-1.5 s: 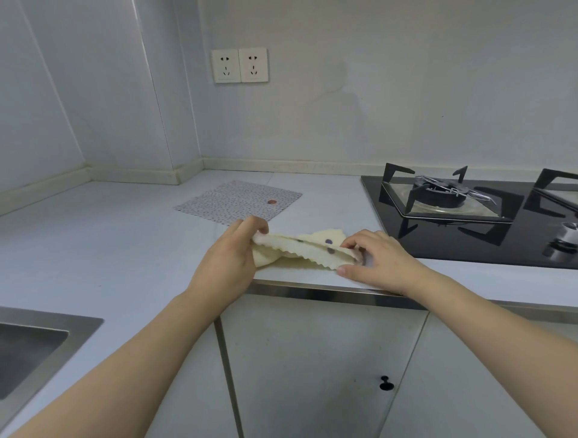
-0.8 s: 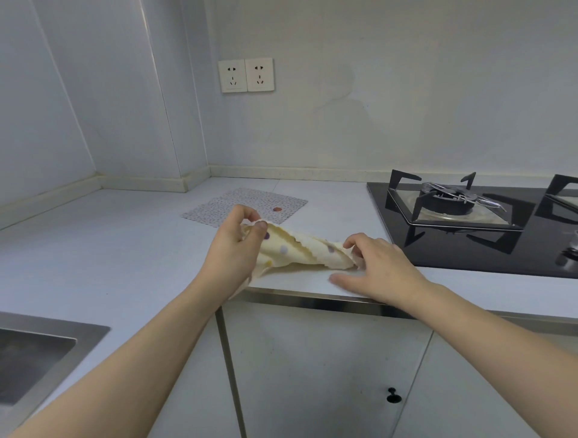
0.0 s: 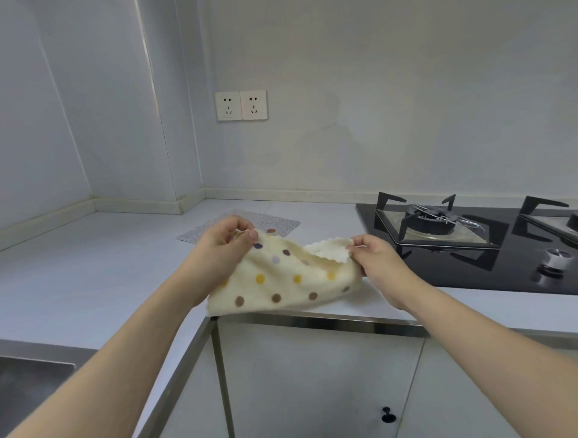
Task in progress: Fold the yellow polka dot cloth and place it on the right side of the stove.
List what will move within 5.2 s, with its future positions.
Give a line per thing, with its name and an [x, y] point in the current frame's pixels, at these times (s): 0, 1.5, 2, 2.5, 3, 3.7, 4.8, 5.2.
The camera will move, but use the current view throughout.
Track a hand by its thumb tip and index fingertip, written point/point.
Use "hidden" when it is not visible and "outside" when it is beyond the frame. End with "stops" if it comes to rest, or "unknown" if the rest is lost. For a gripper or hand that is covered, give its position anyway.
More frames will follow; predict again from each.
yellow polka dot cloth: [284, 275] [294, 293] [297, 299] [299, 309] [299, 289] [289, 268] [303, 271] [300, 261]
left hand: [254, 228]/[256, 239] [260, 266]/[269, 269] [250, 274]/[272, 280] [264, 293]/[265, 297] [259, 254]/[242, 275] [245, 236]/[238, 247] [273, 256]/[266, 263] [262, 248]/[259, 255]
right hand: [348, 247]/[342, 248] [347, 266]/[354, 270] [349, 256]/[353, 258] [342, 264]/[341, 267] [348, 246]/[349, 255] [348, 221]/[346, 225] [343, 235]/[335, 229] [337, 224]/[331, 225]

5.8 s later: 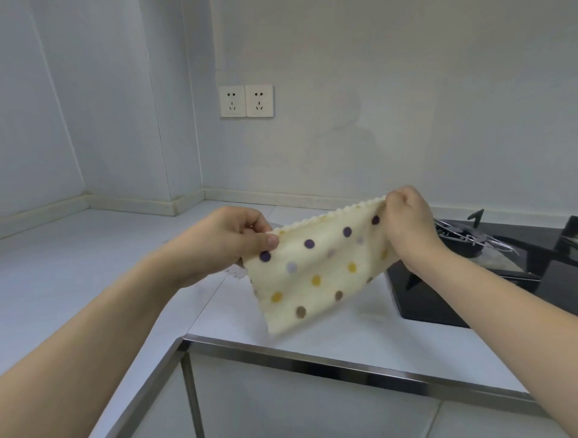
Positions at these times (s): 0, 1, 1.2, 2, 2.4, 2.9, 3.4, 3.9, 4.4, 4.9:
yellow polka dot cloth: [321, 260] [301, 288] [303, 286] [294, 289] [286, 290] [284, 289] [292, 288] [297, 291] [301, 291] [302, 285]
left hand: [277, 240]/[269, 246] [292, 281]/[295, 271] [299, 296]/[295, 273] [294, 305]/[268, 272] [296, 306]/[267, 272] [293, 304]/[267, 272] [272, 298]/[260, 275] [278, 292]/[288, 288] [317, 255]/[325, 244] [311, 226]/[321, 234]
right hand: [395, 193]/[385, 203] [339, 260]/[332, 251] [339, 255]/[334, 251] [335, 267]/[338, 254] [317, 277]/[317, 258] [309, 282]/[305, 263] [336, 270]/[346, 252] [334, 283]/[345, 280] [365, 275]/[356, 269] [350, 245]/[349, 243]

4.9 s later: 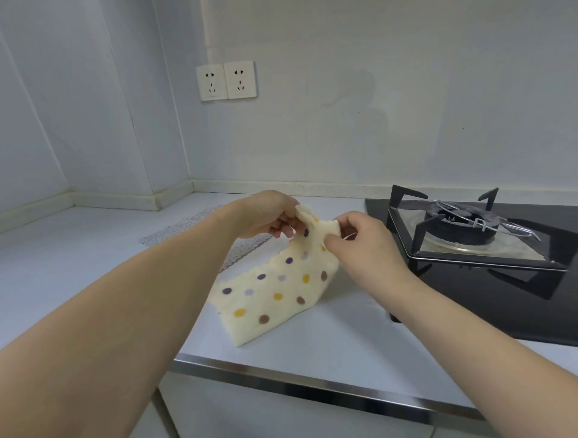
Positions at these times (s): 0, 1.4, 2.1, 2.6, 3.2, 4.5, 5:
yellow polka dot cloth: [278, 284] [245, 293] [252, 294] [262, 298] [274, 296] [276, 295] [254, 295]
left hand: [290, 217]/[303, 225] [230, 270]/[239, 263] [224, 270]/[242, 270] [233, 261]/[255, 256] [255, 283]/[264, 280] [256, 283]/[268, 279] [260, 247]/[259, 258]
right hand: [329, 236]/[328, 234] [248, 315]/[251, 319] [242, 334]/[235, 336] [277, 301]/[289, 309] [301, 297]/[310, 297] [289, 304]/[302, 320] [256, 312]/[288, 286]

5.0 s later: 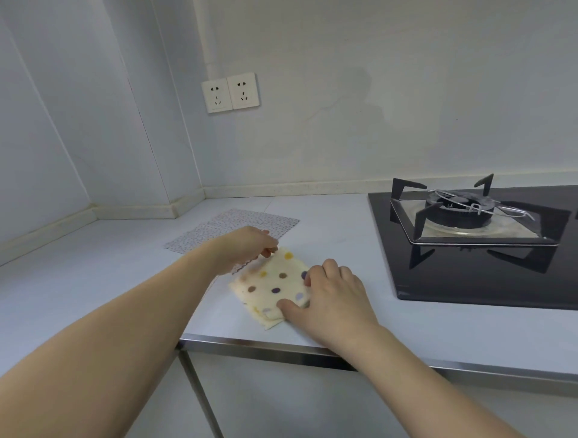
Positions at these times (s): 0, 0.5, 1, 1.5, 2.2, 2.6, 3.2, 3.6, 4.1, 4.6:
yellow polka dot cloth: [274, 285] [273, 287] [279, 286] [280, 289] [295, 289] [288, 287] [284, 284] [317, 259] [420, 202] outside
left hand: [275, 243]/[274, 253] [291, 244]/[267, 259] [300, 246]/[285, 254] [290, 247]/[294, 259] [280, 265]/[292, 254] [276, 271]/[275, 252] [243, 275]/[256, 259] [286, 241]/[303, 253] [384, 165]/[385, 185] outside
right hand: [278, 298]/[303, 275] [273, 305]/[302, 280] [276, 306]/[303, 282] [277, 308]/[304, 283] [290, 317]/[300, 281] [308, 274]/[312, 290] [289, 248]/[293, 248] [333, 224]/[325, 222] [455, 167]/[445, 180] outside

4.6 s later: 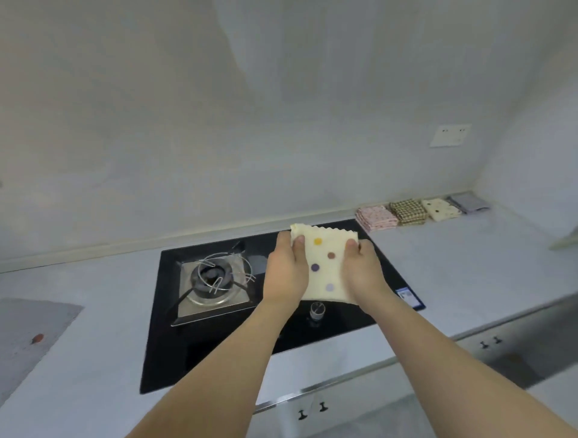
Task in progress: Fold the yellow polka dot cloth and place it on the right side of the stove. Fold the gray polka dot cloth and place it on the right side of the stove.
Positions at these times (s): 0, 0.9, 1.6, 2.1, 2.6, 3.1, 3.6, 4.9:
yellow polka dot cloth: [324, 264] [454, 190] [442, 205] [441, 205] [441, 205] hidden hidden hidden
gray polka dot cloth: [20, 339] [20, 339] [20, 339] [20, 339] [20, 339] [20, 339] [20, 339] [3, 419]
left hand: [299, 234]/[300, 247] [433, 183]/[438, 183] [428, 197]/[425, 197] [431, 194]/[426, 189] [353, 198]/[347, 192] [228, 219]/[223, 208] [10, 310]/[13, 300] outside
right hand: [355, 236]/[349, 243] [471, 186]/[470, 180] [457, 199]/[451, 198] [457, 198]/[452, 192] [386, 195]/[380, 187] [264, 211]/[259, 199] [110, 268]/[103, 257] outside/[3, 407]

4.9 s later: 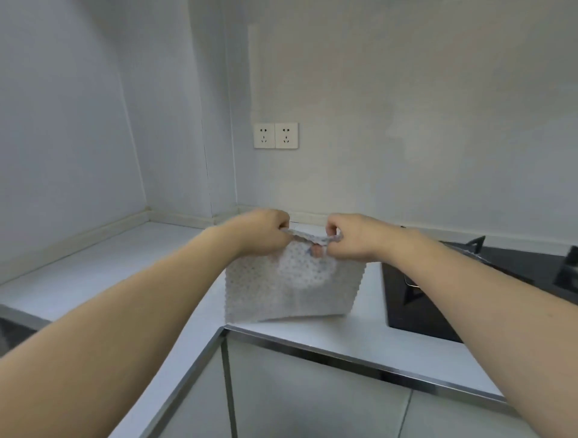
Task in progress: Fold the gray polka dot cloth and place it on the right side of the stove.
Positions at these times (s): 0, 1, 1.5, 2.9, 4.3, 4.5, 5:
gray polka dot cloth: [294, 275] [294, 282] [295, 295] [305, 295] [303, 296] [298, 303] [299, 312]
left hand: [284, 231]/[276, 236] [279, 233]/[283, 238] [263, 303]/[275, 299] [276, 273]/[270, 279] [268, 299]/[272, 283] [260, 323]/[270, 298] [256, 331]/[269, 326]
right hand: [312, 250]/[331, 240] [335, 237]/[330, 242] [330, 310]/[326, 310] [367, 270]/[359, 274] [336, 278]/[342, 262] [322, 309]/[313, 294] [315, 354]/[312, 356]

